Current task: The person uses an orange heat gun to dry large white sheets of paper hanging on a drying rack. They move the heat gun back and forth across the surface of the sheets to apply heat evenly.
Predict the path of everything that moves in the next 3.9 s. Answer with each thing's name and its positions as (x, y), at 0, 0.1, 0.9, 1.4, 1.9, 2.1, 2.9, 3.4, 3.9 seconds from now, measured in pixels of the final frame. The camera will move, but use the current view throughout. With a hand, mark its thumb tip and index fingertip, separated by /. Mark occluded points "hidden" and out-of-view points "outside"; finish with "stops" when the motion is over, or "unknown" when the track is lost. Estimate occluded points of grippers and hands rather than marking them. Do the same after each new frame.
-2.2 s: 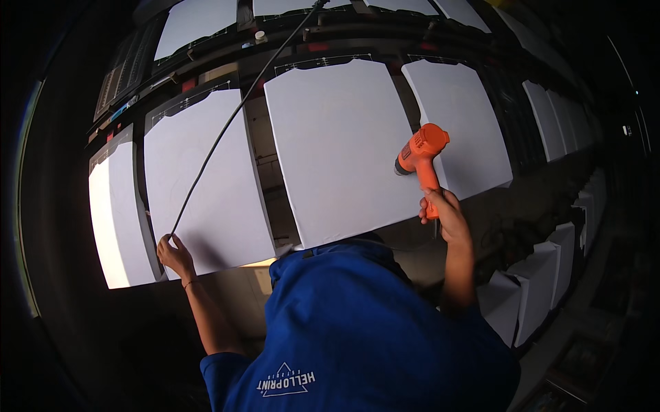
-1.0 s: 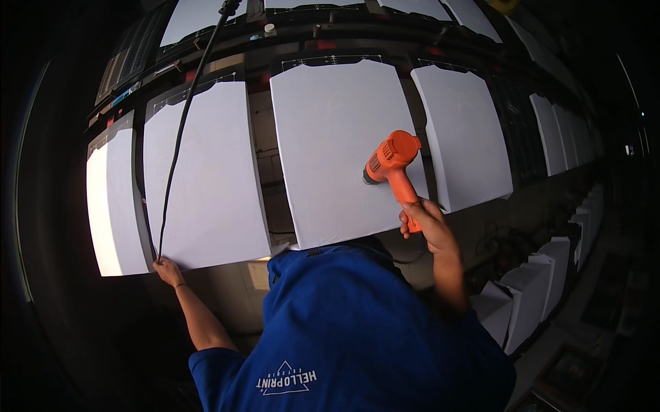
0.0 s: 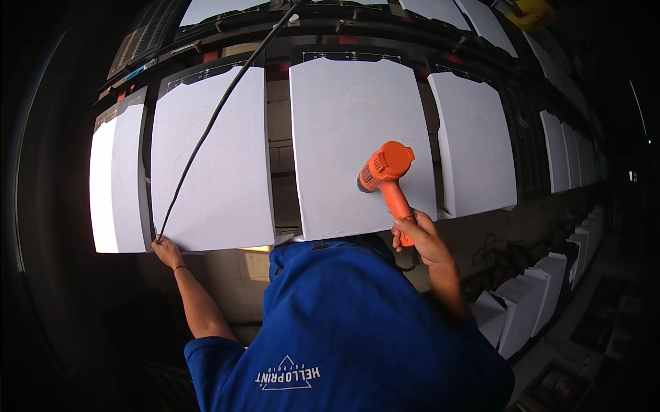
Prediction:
orange heat gun: (387, 175) (376, 181) (345, 175) (348, 140) (374, 144) (344, 142) (160, 100) (164, 87) (151, 93)
black power cord: (211, 123) (207, 120) (215, 123) (207, 118) (211, 161) (171, 147) (112, 134) (183, 145) (188, 145)
left hand: (159, 236)/(158, 238) (159, 237)/(159, 239) (159, 234)/(160, 239) (159, 237)/(159, 241) (142, 264)/(146, 268) (117, 275)/(121, 276) (88, 247)/(90, 248) (102, 244)/(99, 246) (101, 242)/(99, 244)
right hand: (397, 220)/(390, 217) (393, 225)/(386, 222) (364, 222)/(363, 224) (370, 180)/(367, 185) (392, 186)/(386, 184) (354, 192)/(350, 185) (163, 134)/(180, 137) (166, 111)/(177, 115) (156, 112)/(165, 117)

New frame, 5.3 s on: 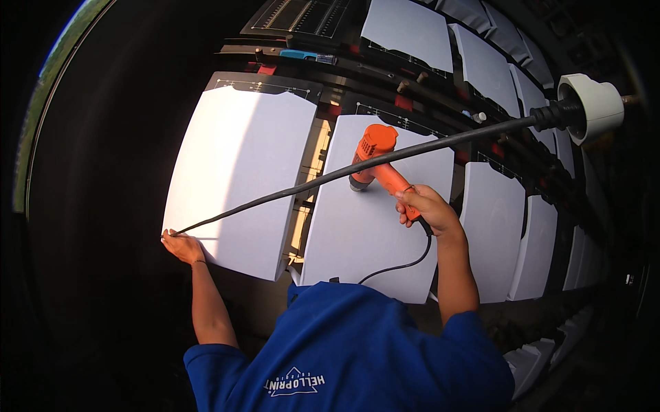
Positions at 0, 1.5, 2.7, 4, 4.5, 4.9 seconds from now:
orange heat gun: (376, 154) (425, 148) (439, 148) (453, 178) (460, 195) (456, 206)
black power cord: (340, 173) (333, 160) (327, 147) (305, 127) (293, 117) (304, 120)
right hand: (398, 193)/(396, 198) (434, 182)/(427, 185) (432, 180)/(427, 183) (460, 209)/(450, 215) (458, 228)/(451, 233) (452, 238)/(446, 243)

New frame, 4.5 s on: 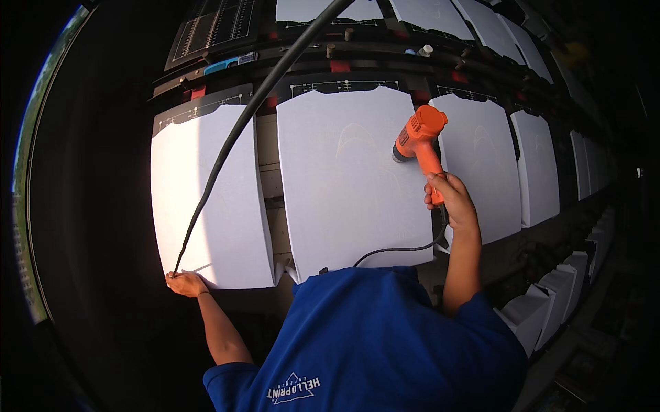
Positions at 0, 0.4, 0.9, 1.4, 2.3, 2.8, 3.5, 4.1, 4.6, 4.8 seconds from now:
orange heat gun: (422, 137) (422, 150) (366, 153) (312, 184) (387, 166) (414, 174) (332, 193) (376, 193) (392, 195) (438, 196)
black power cord: (241, 124) (252, 122) (271, 131) (284, 136) (284, 141) (289, 141) (281, 138) (270, 139) (272, 137) (265, 138)
right hand: (431, 173)/(427, 181) (429, 187)/(426, 193) (374, 198)/(372, 200) (339, 224)/(342, 226) (391, 207)/(386, 206) (416, 213)/(412, 214) (353, 238)/(351, 237) (383, 236)/(381, 239) (400, 236)/(396, 238) (434, 230)/(430, 230)

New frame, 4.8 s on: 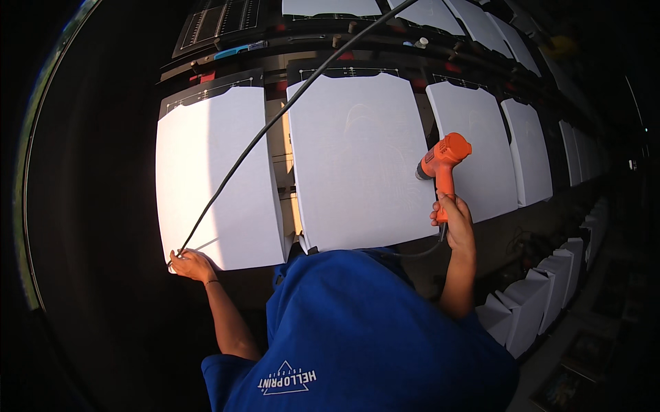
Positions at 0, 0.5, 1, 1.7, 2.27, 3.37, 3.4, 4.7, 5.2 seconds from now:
orange heat gun: (442, 162) (337, 176) (445, 169) (396, 174) (385, 183) (355, 203) (356, 201) (403, 184) (417, 178)
black power cord: (272, 121) (262, 124) (292, 133) (276, 131) (263, 134) (283, 133) (284, 133) (264, 133) (270, 134)
left hand: (181, 251)/(172, 251) (174, 257)/(161, 266) (189, 257)/(193, 269) stops
right hand: (441, 193)/(436, 195) (361, 214)/(360, 220) (449, 200)/(442, 201) (415, 213)/(407, 214) (403, 222)/(395, 223) (387, 237)/(386, 239) (389, 237)/(388, 240) (425, 225)/(421, 228) (432, 217)/(428, 222)

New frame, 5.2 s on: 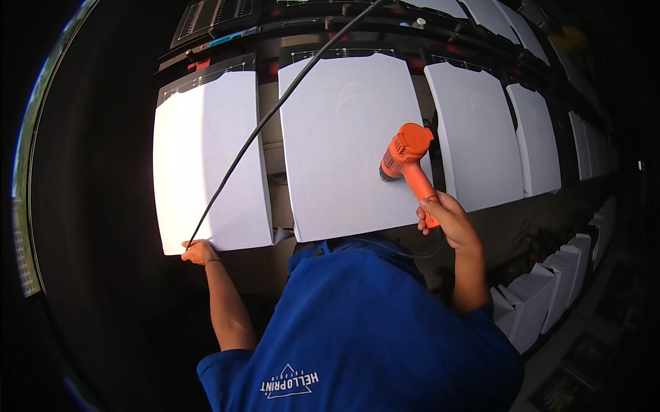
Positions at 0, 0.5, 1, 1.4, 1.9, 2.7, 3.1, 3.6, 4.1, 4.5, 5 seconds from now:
orange heat gun: (406, 157) (414, 153) (426, 164) (434, 173) (437, 171) (414, 131) (258, 156) (172, 111) (155, 106) (149, 107) (145, 128)
black power cord: (266, 118) (275, 112) (278, 112) (277, 112) (276, 105) (238, 110) (120, 82) hidden hidden hidden (80, 187)
left hand: (183, 241)/(188, 252) (183, 242)/(188, 253) (184, 243)/(189, 253) (184, 242)/(190, 253) (183, 241)/(189, 251) (103, 255)/(106, 257) (55, 204)/(51, 193) (31, 157)/(31, 159) unknown

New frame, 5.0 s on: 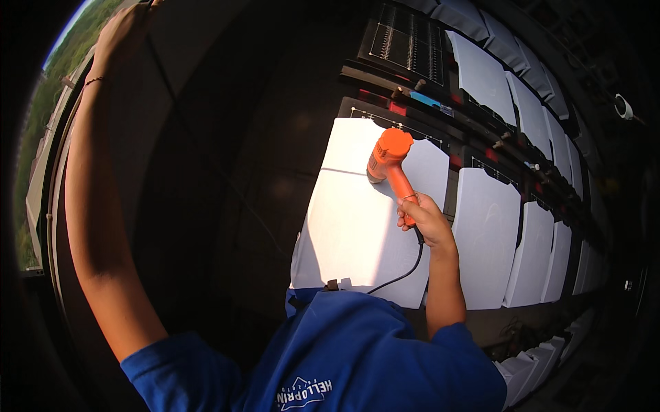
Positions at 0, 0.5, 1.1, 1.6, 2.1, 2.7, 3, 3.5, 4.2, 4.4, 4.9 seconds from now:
orange heat gun: (389, 160) (374, 146) (383, 139) (360, 166) (388, 172) (416, 149) (415, 154) (440, 166) (460, 167) (438, 157) (449, 173)
right hand: (400, 200)/(398, 204) (387, 183)/(384, 186) (391, 177)/(390, 183) (376, 207)/(375, 210) (402, 213)/(401, 216) (417, 185)/(413, 191) (420, 192)/(416, 193) (439, 201)/(434, 203) (453, 194)/(448, 198) (439, 191)/(432, 192) (447, 204)/(441, 205)

